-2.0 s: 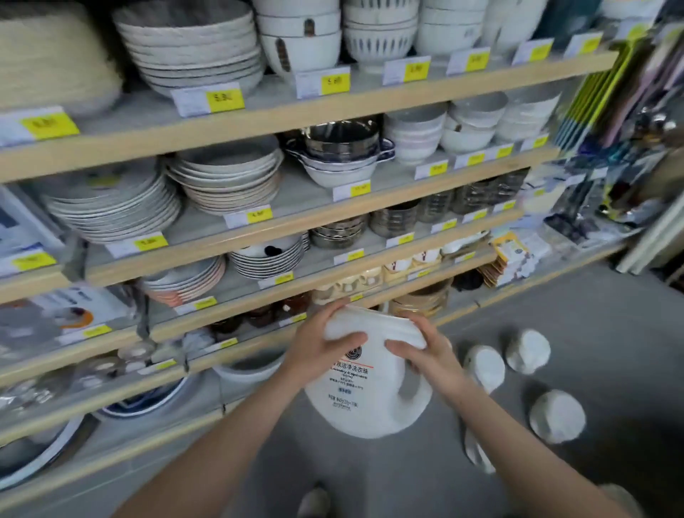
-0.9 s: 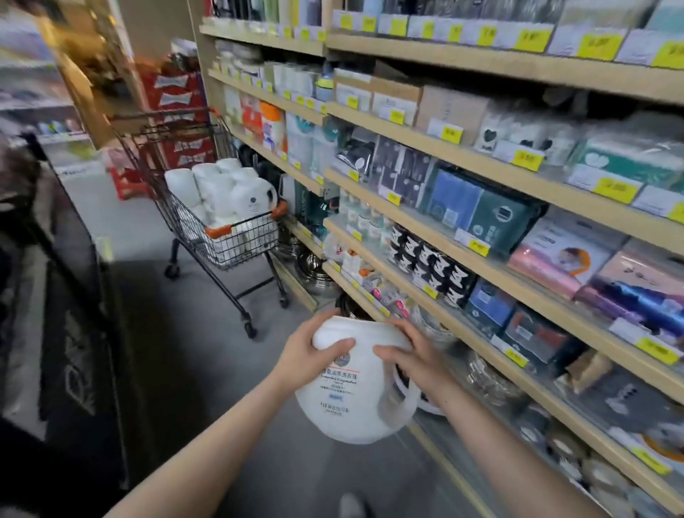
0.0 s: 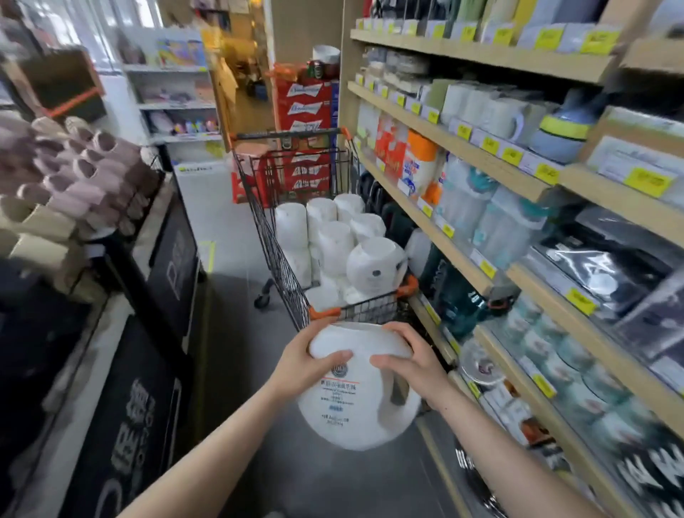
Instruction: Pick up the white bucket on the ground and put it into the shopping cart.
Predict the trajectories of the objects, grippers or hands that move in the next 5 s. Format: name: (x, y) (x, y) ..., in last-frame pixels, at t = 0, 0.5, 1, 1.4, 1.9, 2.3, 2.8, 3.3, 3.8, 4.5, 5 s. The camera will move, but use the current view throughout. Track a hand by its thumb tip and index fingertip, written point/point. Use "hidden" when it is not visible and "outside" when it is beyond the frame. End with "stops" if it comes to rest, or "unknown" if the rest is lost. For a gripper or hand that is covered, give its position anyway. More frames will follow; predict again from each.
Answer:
white plastic detergent bucket: (358, 386) (319, 275) (325, 252) (324, 270) (323, 277) stops
left hand: (352, 353)/(342, 319) (309, 244)/(315, 226) (315, 231)/(330, 214) (307, 255)/(329, 233) (305, 254)/(327, 243) (334, 230)/(349, 228) (404, 332)/(421, 331) outside unknown
right hand: (372, 359)/(377, 330) (320, 244)/(335, 233) (319, 230)/(339, 221) (310, 257)/(332, 247) (313, 274)/(332, 261) (332, 256)/(348, 253) (383, 375)/(415, 383) outside unknown

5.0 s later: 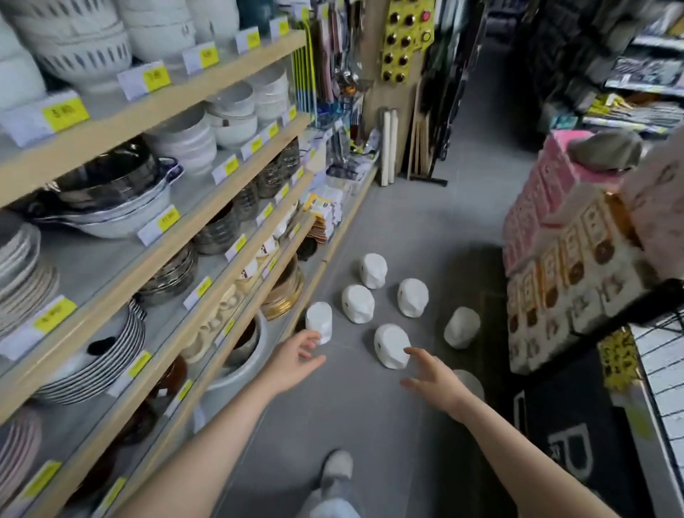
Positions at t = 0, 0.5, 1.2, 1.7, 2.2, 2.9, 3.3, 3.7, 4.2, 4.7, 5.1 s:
white plastic detergent bucket: (392, 346) (392, 346) (392, 344) (398, 354) (391, 313) (371, 257) (331, 347) outside hidden hidden hidden
left hand: (323, 359)/(321, 340) (375, 285)/(372, 275) (383, 349)/(393, 323) (390, 362)/(399, 341) (388, 315)/(385, 289) (361, 230)/(339, 219) (313, 327)/(263, 330) outside unknown
right hand: (399, 377)/(402, 348) (429, 314)/(431, 296) (392, 352)/(395, 335) (397, 363)/(400, 339) (395, 310)/(394, 290) (366, 216)/(355, 211) (315, 304)/(281, 297) outside unknown

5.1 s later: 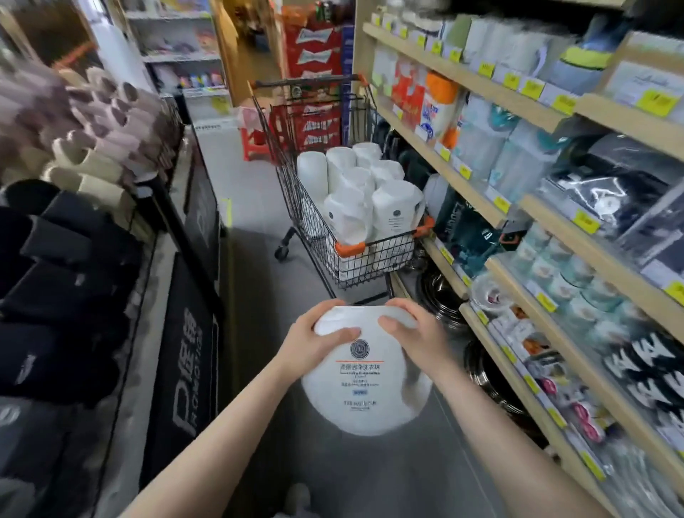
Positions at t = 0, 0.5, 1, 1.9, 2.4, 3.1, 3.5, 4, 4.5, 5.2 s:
white plastic detergent bucket: (366, 370) (313, 224) (309, 148) (339, 94) (361, 108) (353, 104) (353, 104) hidden hidden hidden
left hand: (357, 330)/(350, 307) (308, 202)/(306, 195) (307, 133)/(306, 130) (335, 101)/(352, 82) (352, 113)/(370, 96) (367, 95)/(383, 87) (370, 132)/(383, 130) (397, 222)/(415, 224) (455, 381)/(474, 385) outside
right hand: (379, 317)/(380, 306) (321, 190)/(328, 191) (317, 126)/(323, 128) (336, 101)/(351, 88) (354, 114)/(372, 106) (365, 100)/(383, 97) (363, 144)/(376, 152) (369, 236)/(379, 241) (420, 424)/(438, 437) outside

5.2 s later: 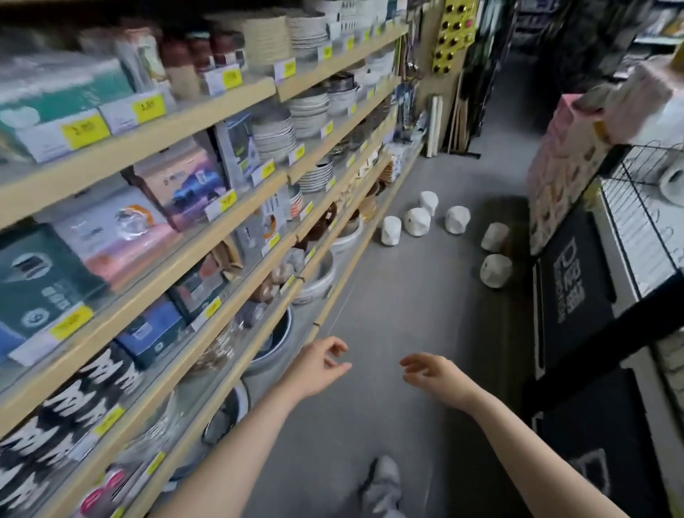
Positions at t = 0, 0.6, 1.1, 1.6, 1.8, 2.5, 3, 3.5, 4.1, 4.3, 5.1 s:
white plastic detergent bucket: (496, 270) (496, 270) (496, 270) (496, 270) (496, 270) (496, 270) (493, 264) (495, 248) (503, 149) (499, 129) (453, 145)
left hand: (348, 361)/(345, 349) (390, 220)/(388, 215) (431, 171)/(432, 167) (480, 174)/(481, 169) (484, 200)/(486, 194) (487, 269)/(501, 255) (484, 262)/(497, 249) (487, 245)/(499, 233) (497, 151)/(502, 128) (499, 128)/(496, 105) (460, 129)/(431, 123)
right hand: (404, 375)/(400, 365) (433, 230)/(431, 228) (475, 191)/(477, 190) (518, 197)/(521, 198) (512, 221)/(518, 219) (489, 268)/(503, 259) (489, 263)/(499, 255) (493, 247)/(502, 237) (509, 141)/(512, 133) (510, 116)/(509, 111) (457, 118)/(440, 115)

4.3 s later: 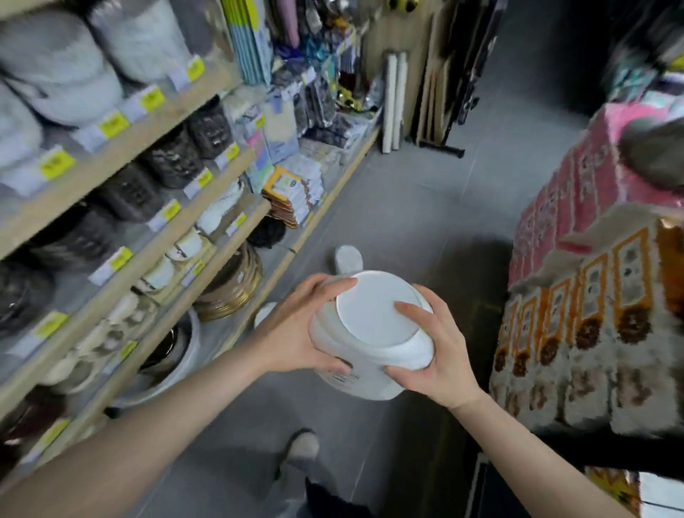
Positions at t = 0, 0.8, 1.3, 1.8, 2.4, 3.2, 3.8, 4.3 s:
white plastic detergent bucket: (371, 334) outside hidden hidden hidden hidden hidden hidden
right hand: (380, 351)/(394, 302) outside unknown

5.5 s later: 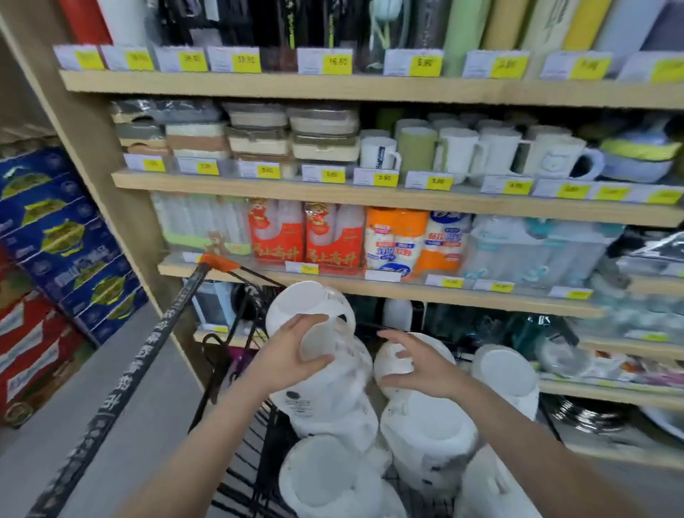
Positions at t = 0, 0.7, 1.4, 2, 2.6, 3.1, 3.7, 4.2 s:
left hand: (334, 354)/(329, 315) outside outside outside outside outside outside outside
right hand: (377, 376)/(376, 331) outside outside outside outside outside outside outside

